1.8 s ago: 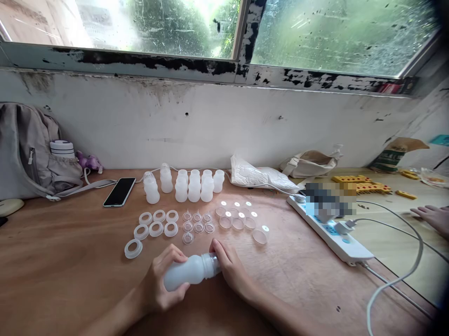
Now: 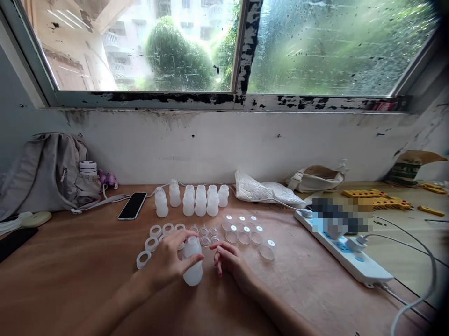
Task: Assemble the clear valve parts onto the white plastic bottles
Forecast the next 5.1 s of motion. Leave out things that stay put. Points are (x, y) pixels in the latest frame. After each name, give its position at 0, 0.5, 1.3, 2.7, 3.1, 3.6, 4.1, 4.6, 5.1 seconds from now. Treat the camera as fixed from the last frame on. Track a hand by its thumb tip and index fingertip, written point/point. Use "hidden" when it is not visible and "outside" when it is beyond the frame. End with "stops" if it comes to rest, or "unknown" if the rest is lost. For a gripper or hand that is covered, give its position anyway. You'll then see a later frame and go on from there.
white plastic bottle with clear cap: (192, 261) (175, 203) stops
white screw collar ring: (143, 259) (143, 259) (143, 259) (204, 258) (203, 256) (213, 255) (211, 256) (209, 263) (208, 254)
clear silicone nipple valve: (215, 240) (215, 240) (216, 243) (208, 257) (206, 256) (214, 255) (212, 256) (209, 263) (208, 256)
left hand: (199, 251)/(197, 235) (181, 193)/(177, 185) (165, 218)/(161, 203) (214, 268)/(206, 254) (211, 265)/(206, 250) (210, 265)/(209, 261) (214, 264)/(212, 250) (205, 260)/(208, 261) (207, 259)/(209, 254)
right hand: (217, 246)/(211, 248) (214, 250)/(210, 254) (219, 246)/(217, 245) (220, 274)/(210, 251) (214, 270)/(207, 253) (215, 252)/(212, 246) (215, 253)/(210, 251) (210, 259)/(210, 264) (210, 259)/(209, 256)

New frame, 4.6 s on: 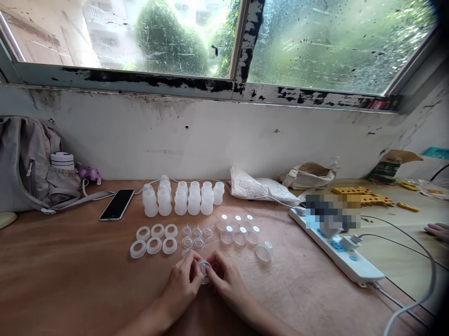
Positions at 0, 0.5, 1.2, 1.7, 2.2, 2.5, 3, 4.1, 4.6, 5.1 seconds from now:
white screw collar ring: (203, 271) (202, 261) (203, 264) (202, 265) (202, 272) (203, 260) (202, 260) (192, 273) (210, 250) (212, 249)
clear silicone nipple valve: (203, 271) (202, 263) (202, 264) (201, 265) (201, 272) (202, 260) (202, 259) (198, 270) (213, 247) (215, 247)
left hand: (199, 267)/(203, 267) (201, 265)/(204, 260) (200, 268)/(201, 262) (202, 265)/(201, 263) (202, 267)/(201, 272) (201, 265)/(202, 258) (198, 263)/(200, 258) (196, 275)/(200, 265) (189, 189)/(188, 186) (188, 179)/(183, 175)
right hand: (204, 265)/(205, 271) (205, 265)/(204, 262) (205, 267)/(203, 261) (205, 263)/(202, 264) (203, 265)/(205, 273) (205, 268)/(204, 261) (203, 266)/(203, 256) (205, 268)/(208, 275) (219, 244)/(223, 258) (220, 242)/(224, 257)

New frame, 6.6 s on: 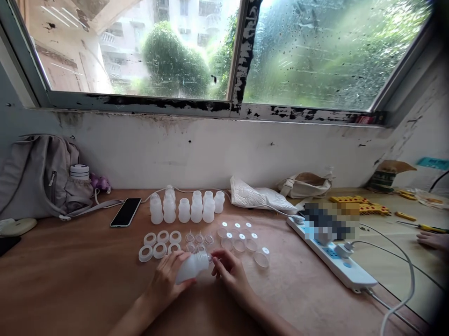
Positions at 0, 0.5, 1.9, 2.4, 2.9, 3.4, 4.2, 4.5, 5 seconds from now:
white screw collar ring: (203, 261) (202, 264) (208, 278) (210, 279) (201, 266) (200, 262) (203, 270) (203, 275) (212, 280)
clear silicone nipple valve: (209, 259) (209, 262) (215, 275) (212, 269) (209, 263) (206, 259) (210, 268) (210, 273) (218, 277)
white plastic bottle: (189, 268) (188, 271) (194, 286) (196, 285) (188, 274) (187, 270) (188, 278) (188, 281) (197, 289)
clear dome cap: (227, 243) (227, 243) (227, 243) (227, 243) (227, 243) (223, 244) (211, 268) (211, 273) (220, 277)
left hand: (191, 277)/(191, 255) (190, 279)/(192, 257) (198, 294)/(201, 269) (197, 290)/(203, 267) (192, 280)/(194, 259) (191, 278)/(192, 256) (191, 287)/(193, 263) (190, 292)/(193, 269) (202, 302)/(201, 273)
right hand: (214, 258)/(212, 257) (213, 258)/(213, 264) (204, 272)/(209, 279) (206, 265)/(211, 278) (220, 248)/(222, 235) (226, 244)/(229, 242) (213, 265)/(212, 263) (211, 269)/(213, 271) (220, 265)/(218, 277)

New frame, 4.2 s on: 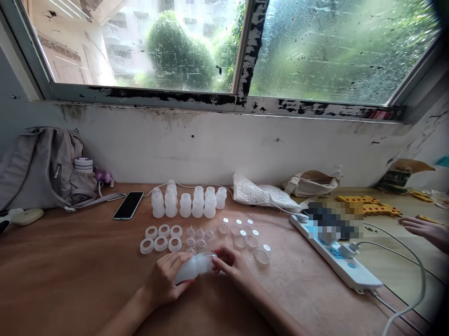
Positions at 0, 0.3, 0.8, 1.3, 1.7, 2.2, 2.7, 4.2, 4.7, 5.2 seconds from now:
white screw collar ring: (203, 263) (202, 267) (212, 273) (216, 279) (215, 271) (205, 256) (196, 260) hidden hidden hidden
clear silicone nipple valve: (210, 261) (209, 266) (218, 270) (222, 274) (221, 268) (210, 250) (196, 252) hidden hidden hidden
white plastic bottle: (188, 270) (188, 273) (197, 281) (202, 288) (202, 280) (195, 268) (195, 273) hidden hidden hidden
clear dome cap: (210, 261) (211, 266) (219, 270) (224, 275) (222, 268) (210, 250) (196, 252) hidden hidden hidden
left hand: (190, 278)/(193, 256) (190, 283)/(193, 262) (201, 293)/(201, 266) (206, 299)/(206, 273) (204, 289)/(204, 267) (199, 279)/(196, 256) (202, 284)/(193, 248) (187, 180)/(184, 176) (186, 184)/(184, 179) (186, 184)/(184, 179)
right hand: (213, 258)/(212, 257) (211, 263)/(213, 264) (220, 259)/(218, 271) (229, 262)/(219, 274) (226, 254)/(219, 267) (218, 262)/(206, 254) (215, 257)/(206, 248) (213, 251)/(208, 249) stops

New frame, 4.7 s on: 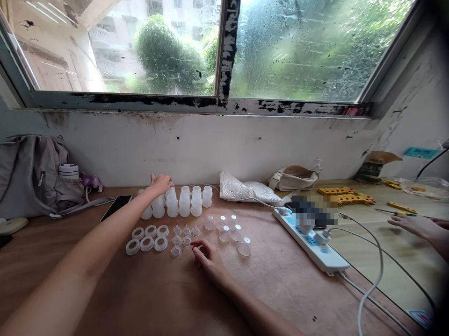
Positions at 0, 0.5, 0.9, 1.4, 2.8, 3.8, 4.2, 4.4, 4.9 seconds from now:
white screw collar ring: (161, 244) (161, 244) (161, 244) (161, 244) (161, 245) (174, 254) stops
clear silicone nipple valve: (175, 251) (175, 251) (175, 251) (175, 251) (184, 249) (176, 253) (178, 253) (175, 253) (174, 255)
left hand: (172, 185)/(171, 180) (172, 185)/(171, 181) (173, 184)/(172, 184) (174, 186)/(172, 182) (163, 248)/(164, 234) (172, 263)/(174, 248) (174, 263)/(174, 249) (174, 261)/(175, 247) (172, 261)/(176, 251)
right hand: (194, 248)/(190, 246) (193, 249)/(190, 246) (193, 249)/(189, 247) (193, 250)/(189, 247) (183, 252)/(183, 245) (181, 259)/(178, 249) (178, 252)/(178, 248) (178, 254)/(178, 245) (177, 258)/(174, 252)

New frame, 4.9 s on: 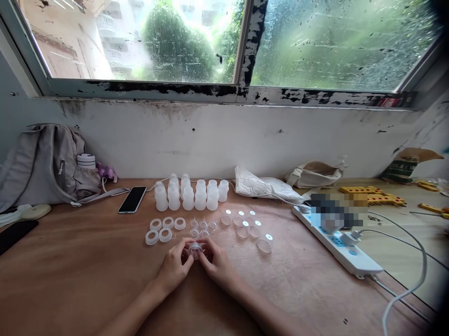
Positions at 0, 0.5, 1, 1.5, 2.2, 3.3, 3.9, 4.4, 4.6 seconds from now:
left hand: (194, 253)/(197, 244) (197, 247)/(197, 246) (198, 243)/(200, 250) (198, 246)/(198, 247) (198, 252)/(198, 244) (198, 250)/(199, 248) (192, 251)/(197, 244) (202, 253)/(201, 242) (201, 255)/(200, 244)
right hand: (199, 251)/(195, 245) (199, 249)/(197, 248) (201, 243)/(203, 252) (200, 247)/(200, 248) (202, 252)/(199, 247) (202, 250)/(201, 252) (201, 247)/(199, 246) (204, 243)/(205, 253) (202, 243)/(207, 254)

